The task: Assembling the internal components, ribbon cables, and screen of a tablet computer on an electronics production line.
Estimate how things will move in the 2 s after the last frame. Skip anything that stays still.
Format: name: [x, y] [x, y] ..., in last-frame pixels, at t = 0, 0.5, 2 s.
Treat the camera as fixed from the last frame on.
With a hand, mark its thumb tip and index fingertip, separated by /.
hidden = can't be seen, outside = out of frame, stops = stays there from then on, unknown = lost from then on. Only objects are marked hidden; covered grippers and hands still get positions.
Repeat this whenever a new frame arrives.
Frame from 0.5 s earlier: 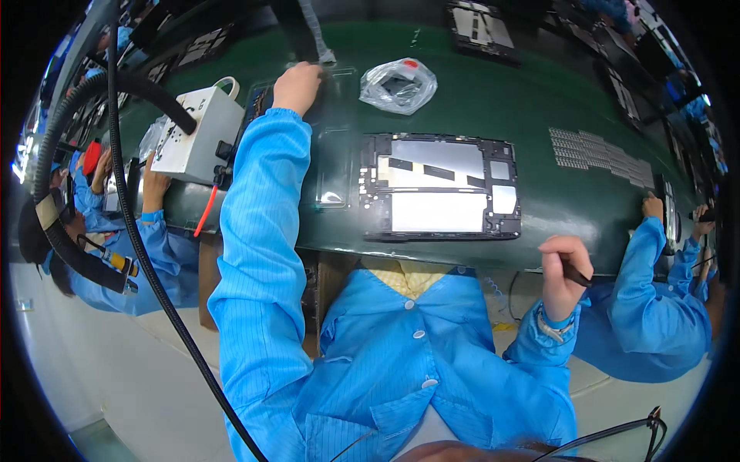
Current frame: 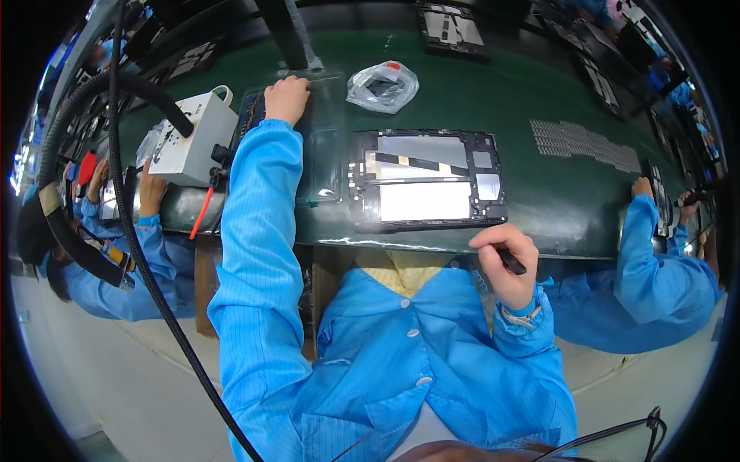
black tweezers: [510, 259] [445, 201] [415, 260]
small component with ribbon cable: hidden [380, 164] [407, 268]
left hand: [305, 92]/[303, 89] [359, 197]/[368, 181] [241, 263]/[239, 256]
right hand: [481, 244]/[475, 242] [417, 199]/[391, 190] [406, 263]/[396, 243]

